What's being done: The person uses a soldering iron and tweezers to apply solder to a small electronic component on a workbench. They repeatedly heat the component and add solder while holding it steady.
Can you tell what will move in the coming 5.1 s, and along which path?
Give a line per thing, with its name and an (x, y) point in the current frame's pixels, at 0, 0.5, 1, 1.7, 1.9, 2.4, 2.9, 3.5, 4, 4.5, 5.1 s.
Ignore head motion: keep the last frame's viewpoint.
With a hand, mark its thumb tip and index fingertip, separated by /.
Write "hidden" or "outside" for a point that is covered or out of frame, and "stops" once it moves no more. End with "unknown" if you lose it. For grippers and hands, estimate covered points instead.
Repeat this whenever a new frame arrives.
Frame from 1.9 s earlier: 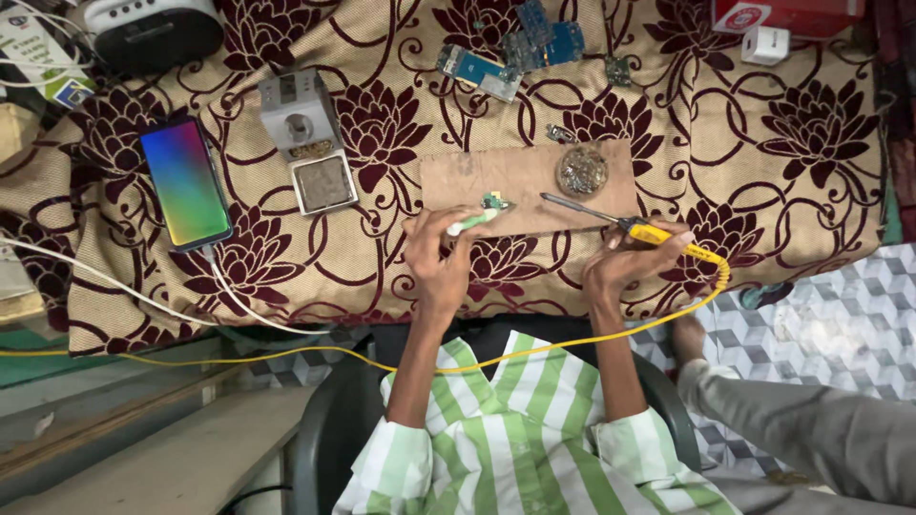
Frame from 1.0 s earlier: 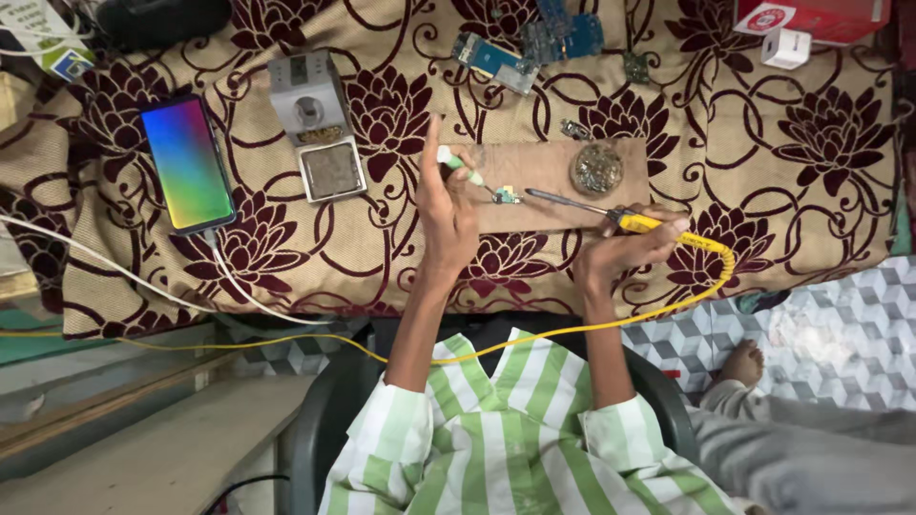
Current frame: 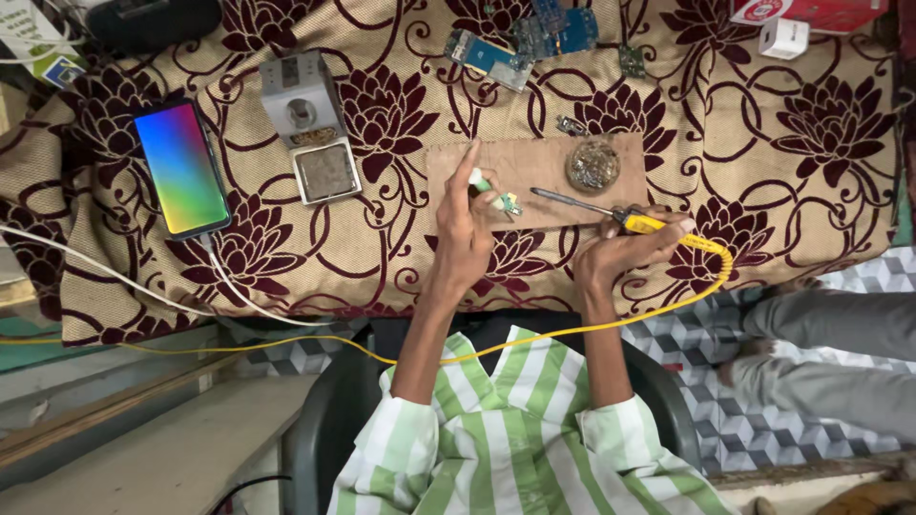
yellow soldering iron: (627, 219) (627, 220) (623, 219) (620, 222) (619, 220) (597, 195) (585, 214) (592, 204) (588, 221) (621, 236) (618, 237)
green and white precision screwdriver: (487, 190) (463, 183) (466, 182) (470, 182) stops
left hand: (486, 192)/(476, 147) (458, 180)/(433, 141) (455, 200)/(442, 136) (467, 191)/(445, 138) (471, 191)/(444, 150) (477, 186)/(440, 145) (474, 182)/(438, 145) (476, 188)/(439, 151) (473, 188)/(436, 150) (477, 189)/(440, 154) (478, 189)/(442, 154)
right hand: (692, 230)/(655, 221) (691, 231)/(654, 221) (685, 221)/(648, 217) (680, 221)/(643, 219) (681, 215)/(645, 218) (628, 174)/(626, 190) (601, 201)/(613, 202) (607, 186)/(619, 214) (597, 211)/(613, 233) (663, 228)/(650, 239) (658, 228)/(645, 243)

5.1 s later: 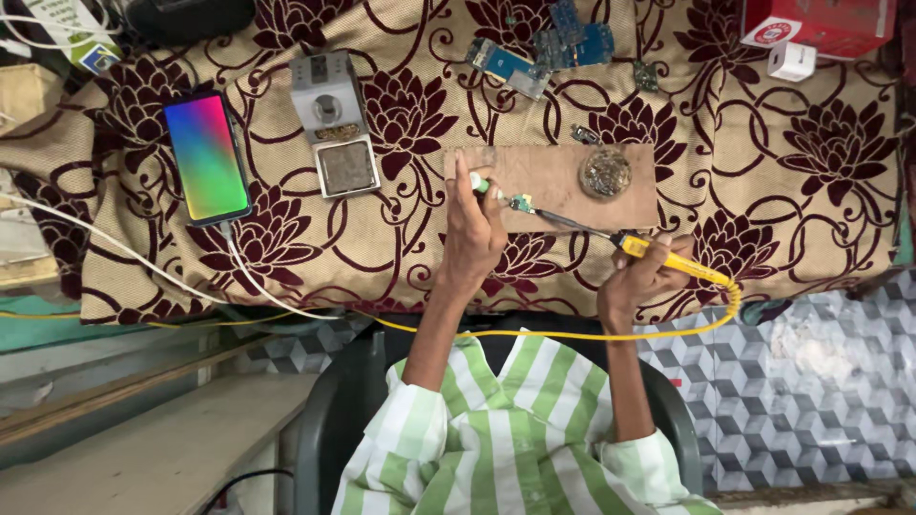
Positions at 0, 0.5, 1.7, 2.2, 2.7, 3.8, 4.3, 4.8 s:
yellow soldering iron: (628, 243) (624, 238) (645, 257) (646, 247) (633, 234) (619, 231) (611, 217) (623, 229)
green and white precision screwdriver: (487, 189) (496, 204) (521, 169) (472, 182) stops
left hand: (493, 191)/(461, 155) (500, 204)/(480, 179) (515, 176)/(523, 125) (475, 187)/(454, 147) (477, 179)/(462, 142) (474, 190)/(459, 151) (478, 191)/(445, 148) (476, 189)/(445, 143)
right hand: (667, 235)/(654, 250) (663, 227)/(654, 243) (688, 262)/(676, 263) (696, 252)/(676, 256) (676, 229)/(649, 233) (665, 226)/(646, 235) (649, 205)/(636, 222) (664, 222)/(650, 235)

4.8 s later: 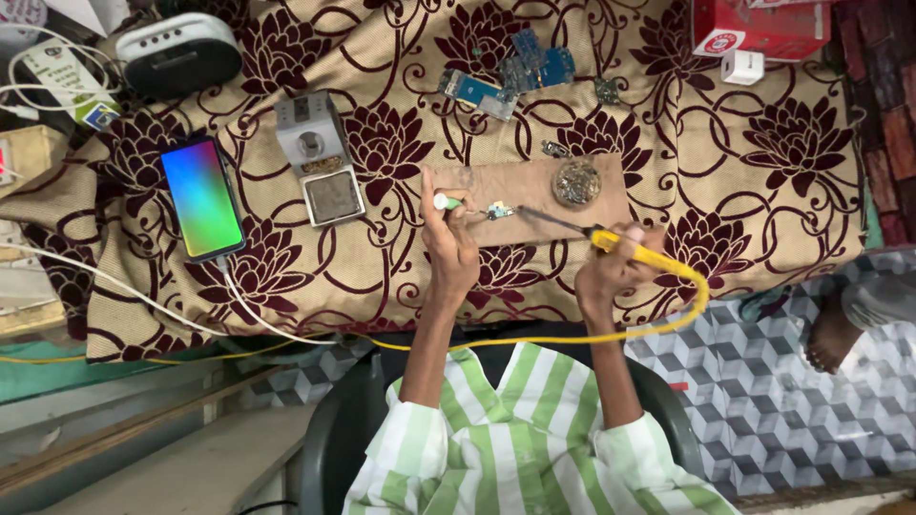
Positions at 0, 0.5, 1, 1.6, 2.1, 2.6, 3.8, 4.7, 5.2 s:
yellow soldering iron: (601, 237) (635, 236) (632, 225) (628, 224) (635, 228) (647, 233) (652, 226) (647, 232) (601, 239)
right hand: (638, 228)/(627, 242) (670, 236)/(660, 246) (662, 223)/(655, 232) (665, 223)/(656, 234) (677, 228)/(665, 236) (688, 238)/(673, 244) (696, 224)/(680, 234) (694, 231)/(677, 236) (643, 235)/(620, 239)

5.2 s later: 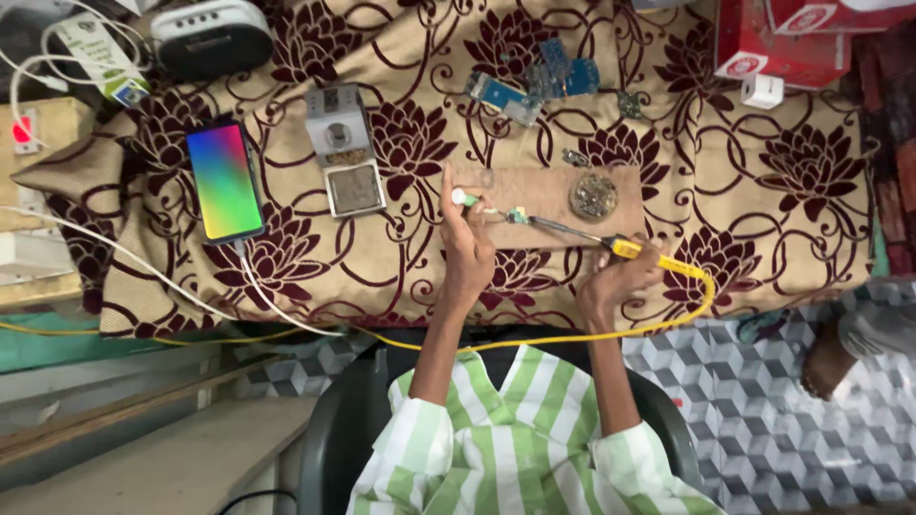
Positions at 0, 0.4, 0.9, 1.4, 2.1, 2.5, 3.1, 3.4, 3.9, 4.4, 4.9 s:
yellow soldering iron: (618, 246) (625, 247) (624, 245) (622, 245) (608, 231) (596, 233) (596, 218) (589, 215) (590, 216) (610, 239) (663, 253)
left hand: (476, 206)/(448, 168) (476, 204)/(447, 166) (478, 206)/(450, 166) (480, 206)/(453, 167) (478, 203)/(449, 166) (477, 198)/(450, 157) (482, 194)/(453, 156) (483, 191)/(455, 154) (489, 201)/(463, 162) (494, 208)/(475, 170) (492, 211)/(468, 172)
right hand: (660, 244)/(637, 247) (666, 244)/(642, 248) (667, 239)/(639, 246) (664, 239)/(646, 248) (632, 219)/(626, 238) (598, 219)/(610, 237) (597, 201)/(606, 218) (595, 197)/(598, 211) (601, 204)/(604, 213) (633, 233)/(627, 248) (690, 264)/(682, 268)

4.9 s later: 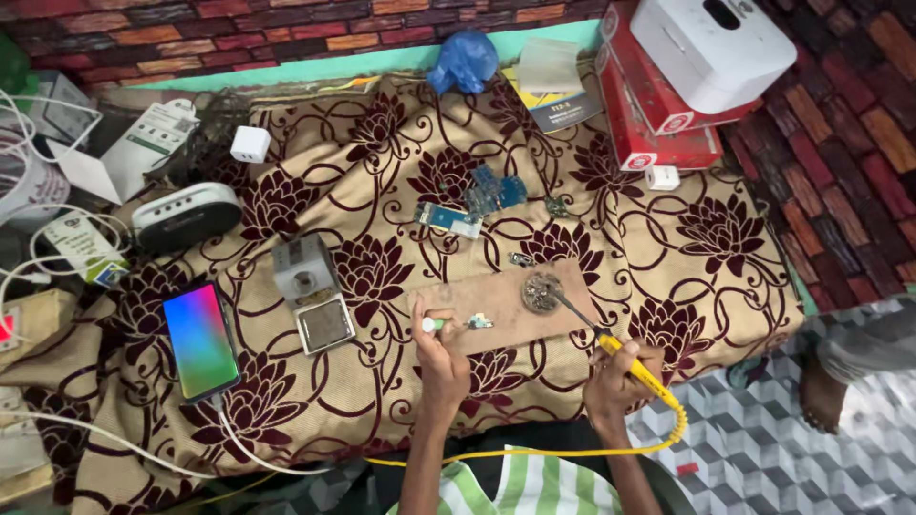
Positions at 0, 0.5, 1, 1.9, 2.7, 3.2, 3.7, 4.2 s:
yellow soldering iron: (607, 340) (596, 327) (604, 341) (599, 323) (591, 343) (580, 348) (575, 340) (571, 338)
right hand: (631, 346)/(628, 352) (619, 323)/(615, 332) (637, 336)/(626, 343) (631, 316)/(619, 326) (622, 328)/(601, 337) (612, 331)/(594, 339) (606, 330)/(589, 340) (601, 324)/(590, 337)

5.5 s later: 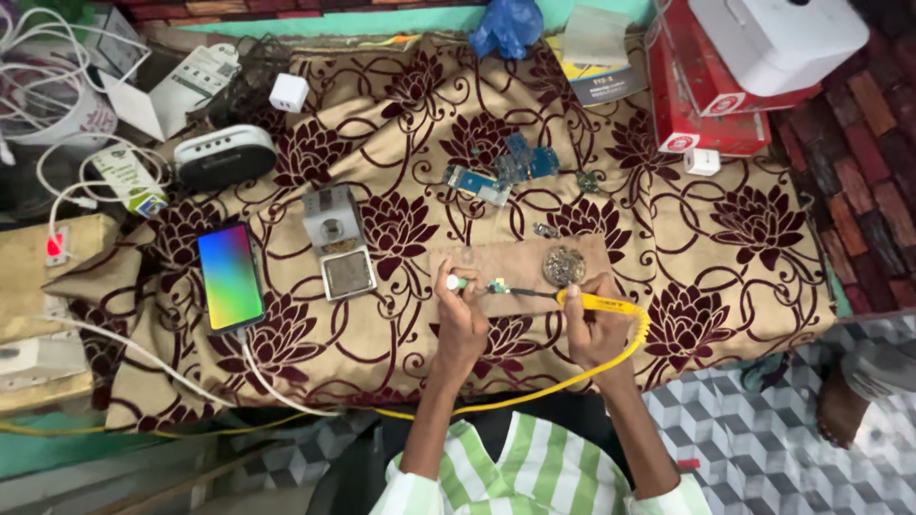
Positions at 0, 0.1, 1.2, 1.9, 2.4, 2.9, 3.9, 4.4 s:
yellow soldering iron: (567, 298) (565, 305) (609, 306) (621, 299) (601, 319) (590, 318) (587, 321) (565, 309)
right hand: (569, 293)/(575, 298) (570, 299)/(576, 298) (628, 311)/(626, 316) (641, 304)/(633, 310) (632, 315)/(612, 322) (616, 316)/(602, 317) (612, 315)/(602, 323) (579, 296)/(584, 309)

